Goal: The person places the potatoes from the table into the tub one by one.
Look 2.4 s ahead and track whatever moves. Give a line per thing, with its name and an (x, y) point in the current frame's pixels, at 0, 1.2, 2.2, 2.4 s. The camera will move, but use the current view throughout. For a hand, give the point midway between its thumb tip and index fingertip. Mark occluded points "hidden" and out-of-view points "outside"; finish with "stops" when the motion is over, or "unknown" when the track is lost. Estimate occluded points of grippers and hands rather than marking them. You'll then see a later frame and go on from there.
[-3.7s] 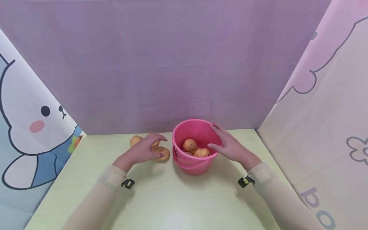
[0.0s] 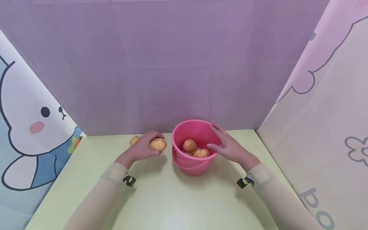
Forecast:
yellow-brown potato: (158, 144) (165, 132) (180, 131) (183, 131)
left hand: (162, 146) (169, 134) (183, 133) (187, 133)

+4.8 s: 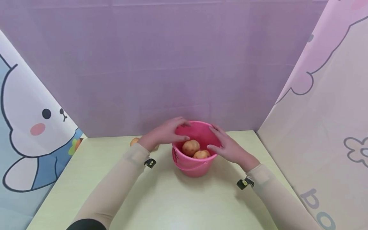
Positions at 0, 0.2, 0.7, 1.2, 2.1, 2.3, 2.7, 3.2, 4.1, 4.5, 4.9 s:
left hand: (189, 133) (183, 132) (167, 131) (147, 133) (139, 139) (139, 140) (142, 142) (143, 146) (138, 141) (140, 140) (144, 138)

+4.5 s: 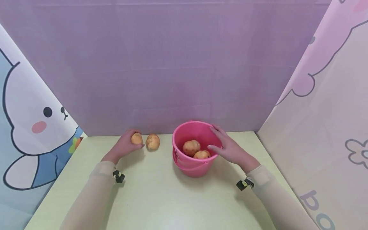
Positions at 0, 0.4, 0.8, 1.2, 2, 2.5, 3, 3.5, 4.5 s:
yellow-brown potato: (136, 139) (141, 137) (145, 135) (148, 133) (157, 128) (166, 127) (174, 128) (181, 128) (193, 130)
left hand: (141, 139) (145, 137) (149, 136) (153, 134) (163, 130) (171, 129) (180, 130) (187, 131) (198, 132)

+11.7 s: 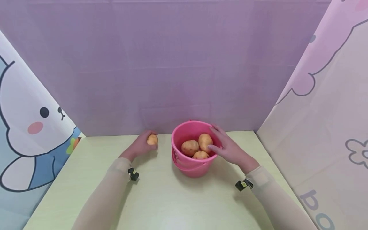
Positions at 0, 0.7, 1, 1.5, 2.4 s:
yellow-brown potato: (152, 140) (154, 136) (154, 134) (157, 127) (172, 124)
left hand: (155, 140) (158, 136) (159, 134) (162, 127) (177, 126)

